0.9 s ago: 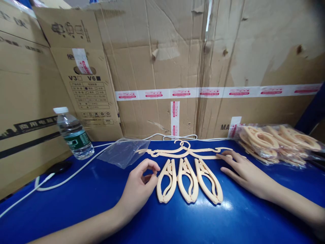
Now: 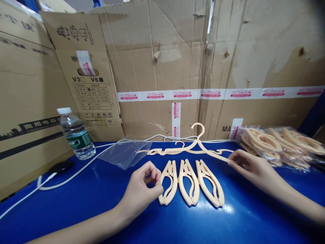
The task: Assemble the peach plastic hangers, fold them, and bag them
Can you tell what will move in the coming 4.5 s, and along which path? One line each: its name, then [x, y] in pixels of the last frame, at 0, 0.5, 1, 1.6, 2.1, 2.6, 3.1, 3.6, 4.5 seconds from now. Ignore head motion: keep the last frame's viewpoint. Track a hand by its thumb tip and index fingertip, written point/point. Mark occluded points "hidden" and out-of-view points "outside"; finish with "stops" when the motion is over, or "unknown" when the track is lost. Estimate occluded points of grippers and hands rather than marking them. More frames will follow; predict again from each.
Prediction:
peach folding hanger: [198, 140] [210, 130] [204, 140] [196, 146] [185, 156] [187, 159] [187, 159] [195, 205] [201, 195]
left hand: [159, 184]/[152, 180] [157, 183]/[150, 180] [156, 177]/[152, 173] [159, 163]/[150, 152] [165, 172]/[166, 163] [165, 173]/[166, 165] [166, 173]/[166, 165] [174, 178]/[170, 167] [186, 212]/[193, 190]
right hand: [227, 161]/[229, 163] [241, 156]/[237, 153] [234, 162]/[232, 162] [229, 167]/[227, 166] [228, 174]/[217, 171] [248, 175]/[223, 165] [226, 173]/[218, 161] [222, 175]/[222, 166] [216, 199]/[201, 187]

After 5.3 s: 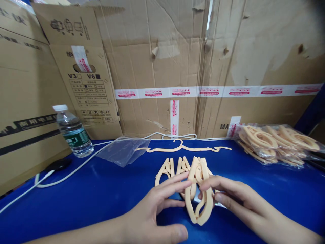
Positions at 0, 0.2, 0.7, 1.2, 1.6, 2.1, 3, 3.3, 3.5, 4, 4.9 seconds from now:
peach folding hanger: [183, 170] [183, 170] [183, 170] [183, 170] [187, 178] [183, 173] [180, 172] stops
peach folding hanger: [207, 181] [207, 181] [207, 181] [207, 181] [207, 179] [202, 175] [199, 173] stops
peach folding hanger: [199, 191] [212, 183] [228, 175] [226, 177] [224, 175] [218, 173] [217, 171] [218, 172] [219, 172] [217, 170] [216, 169]
left hand: [185, 240]/[192, 183] [178, 225]/[187, 181] [169, 199]/[179, 179] [174, 220]/[187, 190] outside/[194, 196] [188, 236]/[191, 187] [182, 228]/[190, 186] stops
right hand: [215, 196]/[202, 189] [219, 183]/[205, 168] [222, 183]/[213, 162] [226, 196]/[213, 163] [236, 242]/[210, 177] [215, 224]/[199, 179] [238, 241]/[211, 184] outside/[211, 188] outside/[205, 188] [224, 234]/[206, 182] [228, 229]/[209, 178]

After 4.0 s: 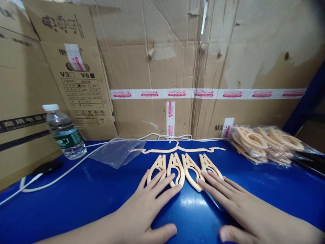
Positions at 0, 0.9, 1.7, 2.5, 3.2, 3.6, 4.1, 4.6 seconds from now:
peach folding hanger: [177, 147] [177, 147] [177, 147] [177, 147] [177, 148] [179, 143] [203, 124] [184, 153]
left hand: [177, 231]/[184, 187] [175, 230]/[184, 188] [167, 209]/[178, 185] [153, 169]/[154, 167] [152, 170]/[153, 168] [150, 171]/[153, 170] [152, 167]/[150, 156] [160, 172]/[152, 150]
right hand: [217, 234]/[200, 182] [220, 229]/[204, 179] [213, 195]/[203, 164] [219, 164]/[211, 154] [200, 150]/[197, 151] [204, 146]/[204, 148] [230, 146]/[228, 143] [219, 171]/[211, 168]

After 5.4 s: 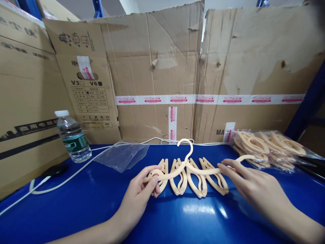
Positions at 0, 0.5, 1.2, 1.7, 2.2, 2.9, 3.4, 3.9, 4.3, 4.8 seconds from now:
peach folding hanger: [161, 179] [161, 179] [161, 179] [161, 179] [161, 179] [161, 179] [161, 179] [166, 173] [162, 173] [161, 150]
peach folding hanger: [178, 178] [178, 178] [178, 178] [178, 178] [178, 178] [178, 178] [178, 178] [182, 174] [178, 173] [172, 149]
peach folding hanger: [197, 180] [197, 180] [197, 180] [197, 180] [197, 180] [197, 180] [197, 180] [197, 180] [199, 170] [185, 149]
peach folding hanger: [215, 178] [215, 178] [215, 178] [215, 178] [215, 178] [215, 178] [215, 178] [215, 175] [212, 171] [197, 150]
peach folding hanger: [185, 163] [182, 161] [188, 203] [184, 199] [188, 197] [201, 193] [233, 174] [232, 175] [230, 171] [210, 151]
left hand: [162, 174]/[164, 169] [161, 174]/[164, 168] [166, 177]/[159, 164] [173, 186]/[161, 177] [181, 207]/[181, 187] [177, 231]/[182, 198] [172, 220]/[180, 192] [174, 216]/[183, 188] [188, 225]/[185, 182] [184, 172]/[178, 152]
right hand: [239, 176]/[220, 168] [225, 173]/[217, 154] [216, 175]/[210, 165] [209, 215]/[195, 202] [211, 217]/[196, 196] [218, 200]/[200, 184] [232, 179]/[226, 174] [225, 191]/[214, 165] [211, 220]/[196, 179] [189, 170]/[185, 154]

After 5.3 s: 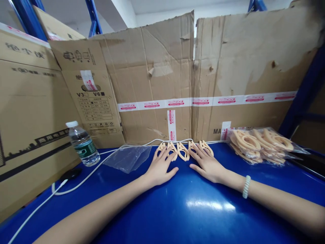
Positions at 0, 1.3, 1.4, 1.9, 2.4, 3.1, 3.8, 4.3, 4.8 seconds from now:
peach folding hanger: [206, 149] [206, 150] [206, 150] [206, 150] [206, 150] [204, 148] [223, 171] [217, 185] [206, 209]
clear plastic bag: [127, 158] [191, 191] [189, 190] [188, 195] [187, 194] [191, 191] [190, 189] [193, 196] [190, 193]
left hand: [176, 167]/[176, 153] [192, 221]/[195, 216] [194, 224]/[197, 219] [181, 194]/[187, 190] [180, 206]/[186, 206] [181, 205]/[190, 206] [185, 215]/[192, 211] [185, 219]/[195, 219] [186, 221]/[197, 218]
right hand: [189, 165]/[188, 150] [221, 149]/[214, 146] [217, 153]/[209, 147] [193, 210]/[179, 178] [201, 193]/[203, 196] [210, 158]/[204, 158] [236, 169]/[226, 168] unknown

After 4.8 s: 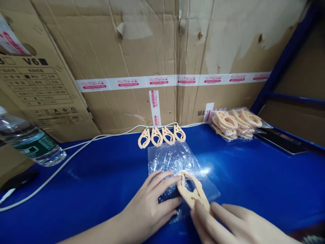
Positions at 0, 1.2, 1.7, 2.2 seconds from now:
peach folding hanger: [179, 134] [189, 138] [214, 147] [170, 187]
peach folding hanger: [193, 193] [183, 161] stops
clear plastic bag: [176, 178] [178, 183] stops
left hand: [173, 206]/[184, 201] [162, 198]/[168, 205] [160, 194]/[169, 204] [163, 196]/[177, 190]
right hand: [201, 217]/[193, 213] [195, 134]/[190, 135] [238, 152]/[222, 145] [177, 212]/[175, 216]

